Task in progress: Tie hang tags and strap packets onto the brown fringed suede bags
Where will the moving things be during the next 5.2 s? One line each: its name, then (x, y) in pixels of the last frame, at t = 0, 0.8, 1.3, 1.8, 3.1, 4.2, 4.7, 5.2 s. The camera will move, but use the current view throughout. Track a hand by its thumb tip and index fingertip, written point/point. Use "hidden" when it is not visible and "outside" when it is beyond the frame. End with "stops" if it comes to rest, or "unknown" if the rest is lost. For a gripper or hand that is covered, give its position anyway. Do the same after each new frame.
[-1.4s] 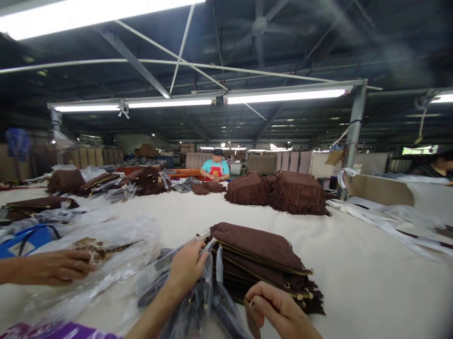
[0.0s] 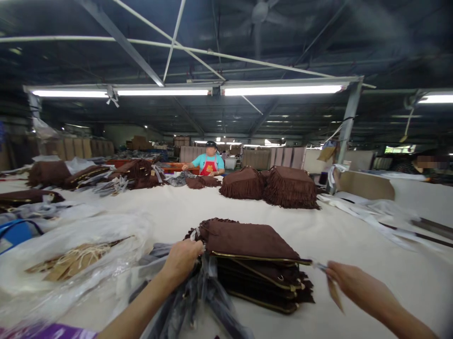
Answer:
kraft paper hang tag with string: (335, 293) outside (224, 321) (237, 336) outside outside outside (254, 327)
brown fringed suede bag: (248, 241) (253, 255) (252, 255) (252, 254) (254, 259) (253, 258) (253, 257) (255, 254)
left hand: (199, 252)/(199, 259) (203, 286)/(202, 293) (211, 282)/(203, 292) (203, 290)/(215, 289) (244, 323)/(237, 318) (209, 295)/(210, 294) (203, 294)/(209, 303) (207, 288)/(210, 307)
right hand: (315, 273)/(322, 286) (249, 301)/(240, 289) (233, 289)/(233, 294) (231, 282)/(230, 288) (233, 315)/(228, 329) (239, 307)/(245, 318) (222, 300)/(219, 311) (217, 275)/(217, 282)

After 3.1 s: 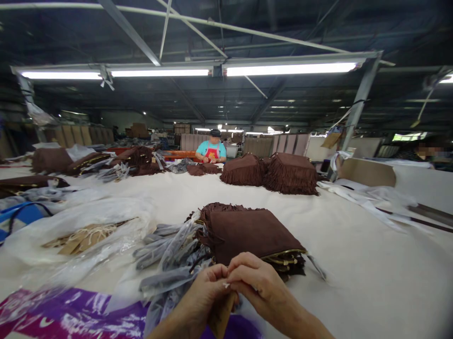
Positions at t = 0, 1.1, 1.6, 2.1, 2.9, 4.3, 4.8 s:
kraft paper hang tag with string: (221, 315) (277, 325) (260, 305) (248, 291) (232, 274) hidden hidden
left hand: (240, 287)/(235, 284) (209, 266)/(211, 265) (204, 266)/(209, 273) (207, 261)/(210, 276) (205, 262)/(210, 258) (205, 251)/(207, 254) (215, 256)/(218, 259)
right hand: (230, 281)/(226, 292) (236, 275)/(241, 284) (221, 270)/(219, 279) (216, 250)/(216, 256) (215, 255)/(208, 252) (220, 254)/(216, 260) (215, 249)/(217, 258)

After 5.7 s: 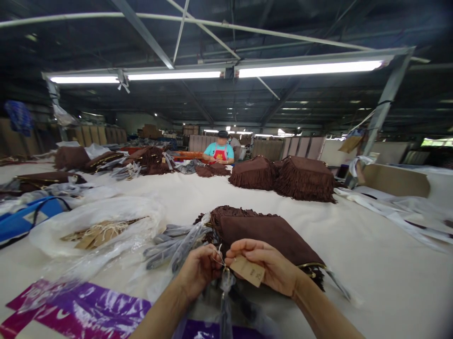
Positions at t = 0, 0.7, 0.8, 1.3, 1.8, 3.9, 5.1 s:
kraft paper hang tag with string: (248, 270) (221, 265) (218, 264) (193, 301) stops
brown fringed suede bag: (269, 237) (269, 237) (269, 237) (263, 244) (258, 248) (234, 241) (234, 241)
left hand: (216, 256)/(214, 258) (217, 259)/(218, 255) (215, 260)/(219, 252) (199, 299)/(205, 293) (221, 292)/(233, 267) (114, 259)/(122, 251) (108, 256)/(115, 256)
right hand: (247, 261)/(235, 252) (227, 258)/(222, 266) (228, 257)/(221, 259) (266, 282)/(251, 268) (289, 266)/(281, 263) unknown

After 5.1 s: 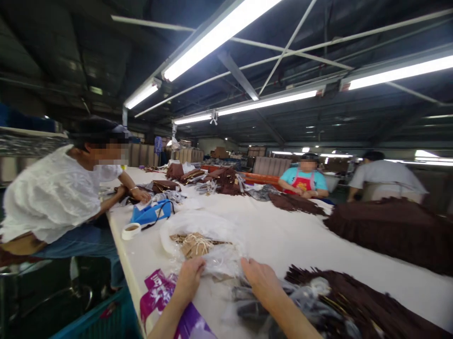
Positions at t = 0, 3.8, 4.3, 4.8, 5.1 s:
left hand: (203, 269)/(207, 272) outside unknown

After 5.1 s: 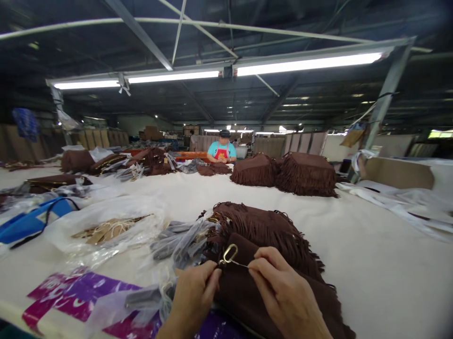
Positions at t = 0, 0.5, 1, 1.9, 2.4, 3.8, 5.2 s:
brown fringed suede bag: (283, 287) (283, 285) (283, 288) (284, 308) (278, 302) (277, 292) (275, 297)
left hand: (218, 270)/(219, 289) (222, 278)/(229, 279) (229, 271)/(231, 283) (229, 313)/(237, 299) (241, 269)/(241, 276) (238, 258)/(237, 266) (236, 261)/(238, 264)
right hand: (254, 268)/(249, 281) (244, 277)/(239, 289) (240, 282)/(234, 291) unknown

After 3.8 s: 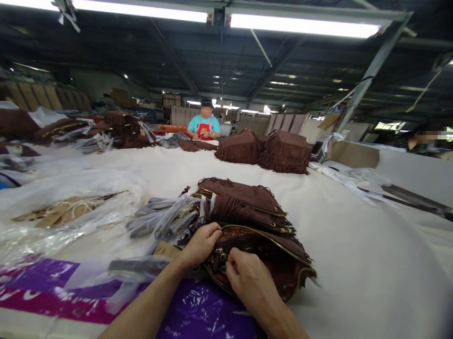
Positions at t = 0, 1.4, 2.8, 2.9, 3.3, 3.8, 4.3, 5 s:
brown fringed suede bag: (258, 259) (256, 264) (246, 254) (249, 252) (243, 237) (246, 235) (245, 242) (242, 254)
left hand: (223, 232)/(221, 240) (220, 235)/(222, 238) (215, 220)/(210, 232) (217, 224)/(212, 234) (219, 223)/(216, 233) (222, 223)/(219, 234) (220, 218)/(215, 230) (219, 224)/(215, 220)
right hand: (234, 262)/(230, 270) (227, 266)/(222, 264) (228, 196)/(220, 198) (221, 195)/(212, 197) (217, 188)/(205, 195) (216, 210)/(213, 216) (220, 212)/(217, 213) (214, 220)/(215, 226)

